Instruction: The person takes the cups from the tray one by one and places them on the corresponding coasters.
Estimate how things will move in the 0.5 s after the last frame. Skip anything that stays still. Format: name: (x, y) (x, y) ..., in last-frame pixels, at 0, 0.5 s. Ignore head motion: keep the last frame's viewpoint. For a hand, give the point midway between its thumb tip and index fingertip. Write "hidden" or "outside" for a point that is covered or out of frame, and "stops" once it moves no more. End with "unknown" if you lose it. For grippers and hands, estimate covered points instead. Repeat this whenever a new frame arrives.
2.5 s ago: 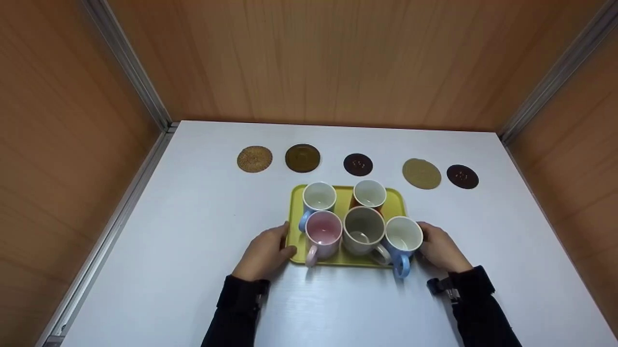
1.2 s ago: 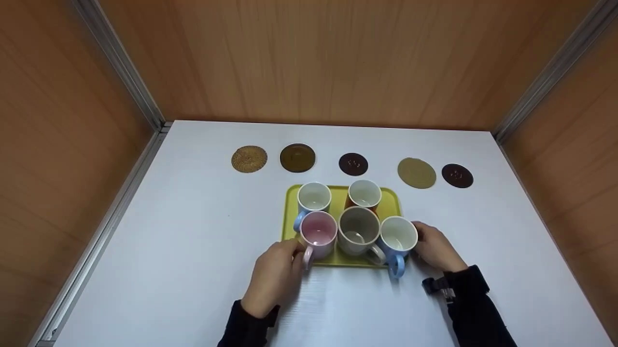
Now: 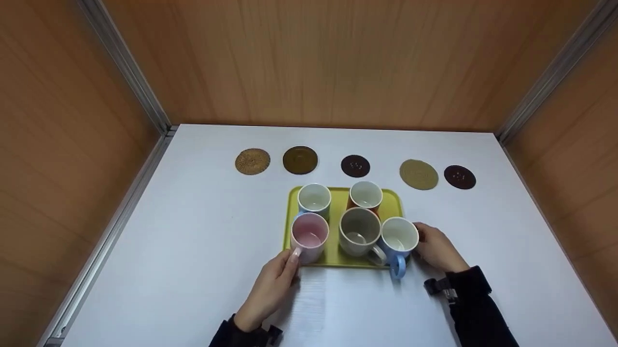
pink mug: (310, 237) (265, 237)
left hand: (294, 264) (243, 262)

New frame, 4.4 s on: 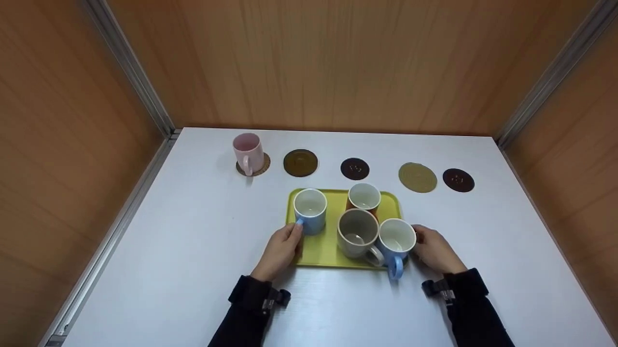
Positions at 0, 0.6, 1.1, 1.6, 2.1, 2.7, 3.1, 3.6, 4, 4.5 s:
light blue mug: (310, 211) (310, 211) (311, 213) (311, 213) (312, 214) (312, 215) (310, 216) (307, 211) (296, 194) (296, 148)
left hand: (297, 233) (296, 234) (296, 235) (296, 235) (296, 235) (295, 234) (292, 232) (288, 228) (281, 212) (287, 162)

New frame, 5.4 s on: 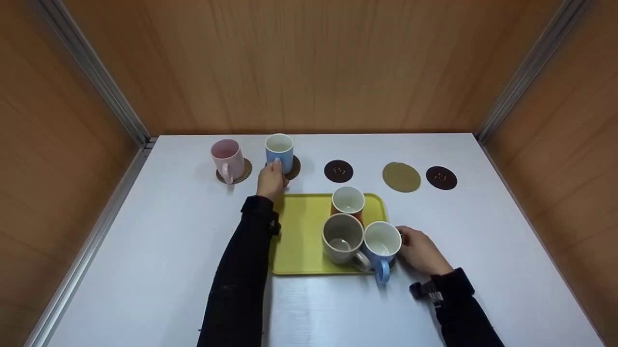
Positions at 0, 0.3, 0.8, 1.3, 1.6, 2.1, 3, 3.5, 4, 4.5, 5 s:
left hand: (275, 167) (278, 167) (274, 187) (274, 243) (270, 246) stops
right hand: (387, 238) (387, 237) (387, 238) (386, 238) (388, 237) (381, 220) (367, 215) (367, 217) (367, 204) (359, 203) (355, 205)

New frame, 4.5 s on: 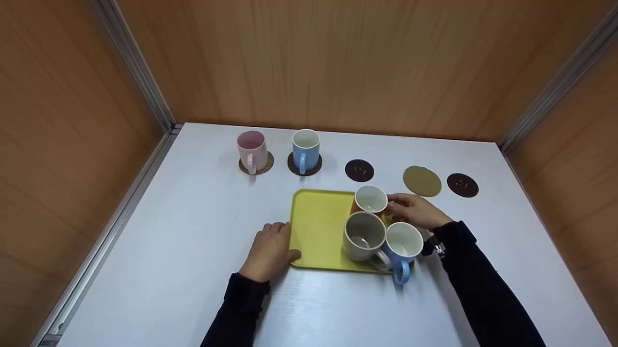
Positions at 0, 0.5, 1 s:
right hand: (380, 203) (377, 205) (366, 199)

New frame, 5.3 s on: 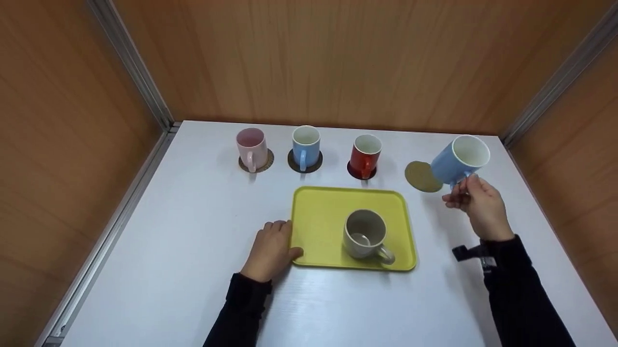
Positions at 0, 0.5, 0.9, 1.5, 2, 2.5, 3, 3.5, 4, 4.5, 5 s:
light blue mug: (460, 160) (430, 161) (430, 162) stops
right hand: (457, 183) (437, 175) (435, 176) (438, 182) (382, 238) (375, 255) (370, 257) (370, 257) (371, 258) (376, 256) (383, 255)

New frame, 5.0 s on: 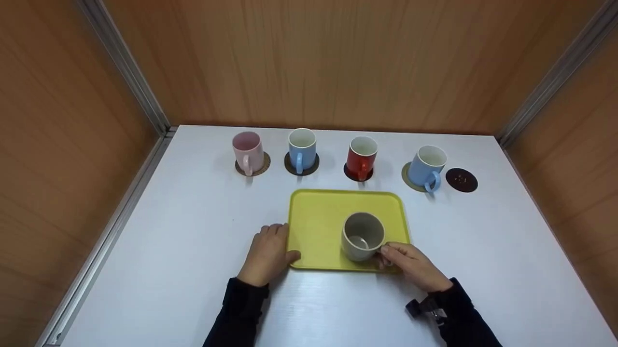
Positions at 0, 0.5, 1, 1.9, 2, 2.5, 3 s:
large grey-beige mug: (363, 236) (364, 236) (364, 237) (366, 238) (366, 239) (376, 232) (475, 199)
right hand: (380, 257) (383, 255) (384, 252) (384, 254) (386, 256) (404, 249) (489, 225)

